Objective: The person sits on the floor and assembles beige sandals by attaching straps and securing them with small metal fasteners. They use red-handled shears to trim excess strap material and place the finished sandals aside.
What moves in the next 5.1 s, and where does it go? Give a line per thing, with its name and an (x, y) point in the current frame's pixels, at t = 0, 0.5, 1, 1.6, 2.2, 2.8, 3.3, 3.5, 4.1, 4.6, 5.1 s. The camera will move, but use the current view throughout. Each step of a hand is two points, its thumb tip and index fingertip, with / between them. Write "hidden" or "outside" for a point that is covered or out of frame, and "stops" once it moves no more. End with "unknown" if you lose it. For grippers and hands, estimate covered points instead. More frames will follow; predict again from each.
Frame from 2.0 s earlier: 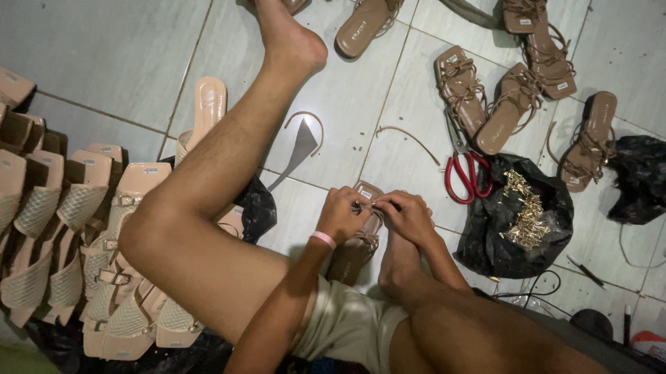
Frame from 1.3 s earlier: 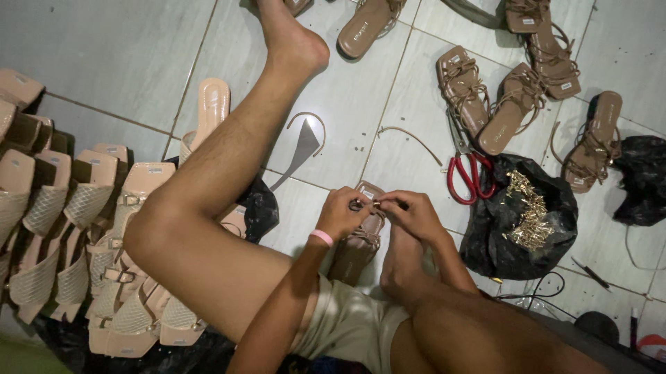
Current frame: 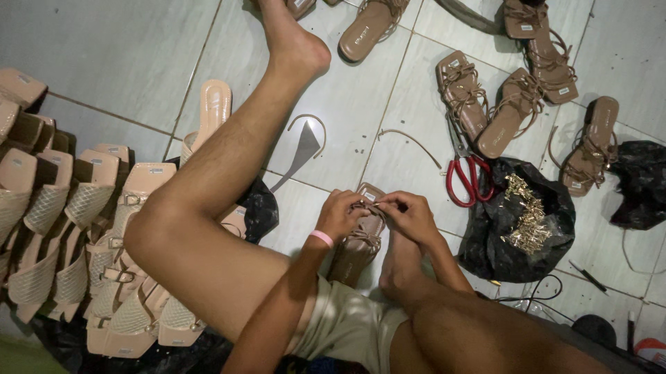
brown strappy sandal: (358, 238) (358, 240) (361, 240) (361, 239) (352, 226) stops
left hand: (366, 214)/(367, 204) (367, 214)/(365, 206) (372, 214)/(372, 205) (371, 209)/(366, 202) (339, 168)/(340, 154) (355, 156)/(356, 151) (330, 167)/(330, 166) (334, 202)/(334, 200) (346, 208)/(347, 200) (349, 211)/(351, 209) (353, 212)/(354, 209)
right hand: (382, 206)/(380, 201) (381, 206)/(379, 202) (383, 208)/(382, 203) (381, 204)/(379, 199) (390, 190)/(389, 184) (387, 191)/(387, 186) (386, 193)/(386, 187) (372, 201)/(374, 197) (358, 219)/(356, 212) (358, 217)/(357, 211) (442, 176)/(452, 169)

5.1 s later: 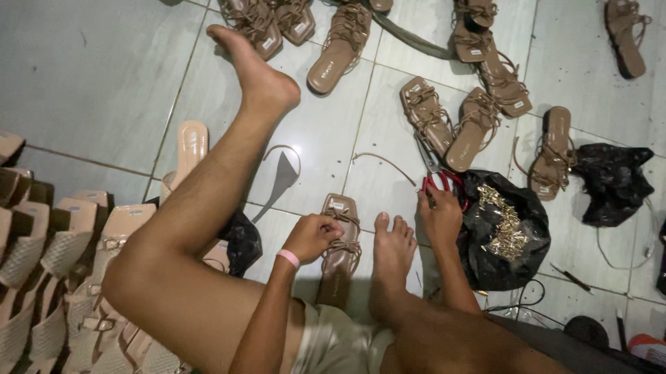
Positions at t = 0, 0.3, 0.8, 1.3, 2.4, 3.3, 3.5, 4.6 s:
brown strappy sandal: (338, 250) (339, 251) (337, 252) (336, 251) (342, 238) stops
left hand: (338, 235)/(339, 233) (340, 234)/(342, 227) (333, 235)/(326, 226) (330, 236)/(325, 227) (340, 225)/(339, 219) (341, 222)/(339, 220) (340, 223)/(338, 222) (322, 221)/(326, 215)
right hand: (421, 192)/(429, 185) (417, 192)/(420, 188) (341, 231)/(339, 225) (340, 243)/(338, 237) (352, 229)/(351, 221) (349, 227)/(349, 218) (350, 227)/(350, 221) (344, 228)/(343, 225)

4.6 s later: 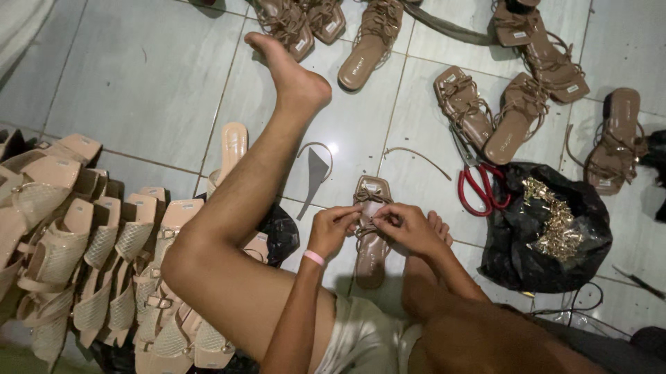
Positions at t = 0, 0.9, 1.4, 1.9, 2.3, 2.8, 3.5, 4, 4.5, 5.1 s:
left hand: (356, 216)/(360, 210) (364, 221)/(365, 220) (364, 224)/(367, 222) (368, 221)/(367, 220) (367, 219)/(367, 219) (371, 220)/(367, 219) (369, 224)/(368, 222) stops
right hand: (377, 223)/(376, 220) (375, 229)/(375, 222) (378, 232)/(377, 223) (376, 227)/(377, 221) (377, 226)/(378, 221) (379, 228)/(379, 221) (379, 226)/(378, 222) (383, 228)/(384, 221) (381, 230)/(381, 227) (387, 230)/(388, 226)

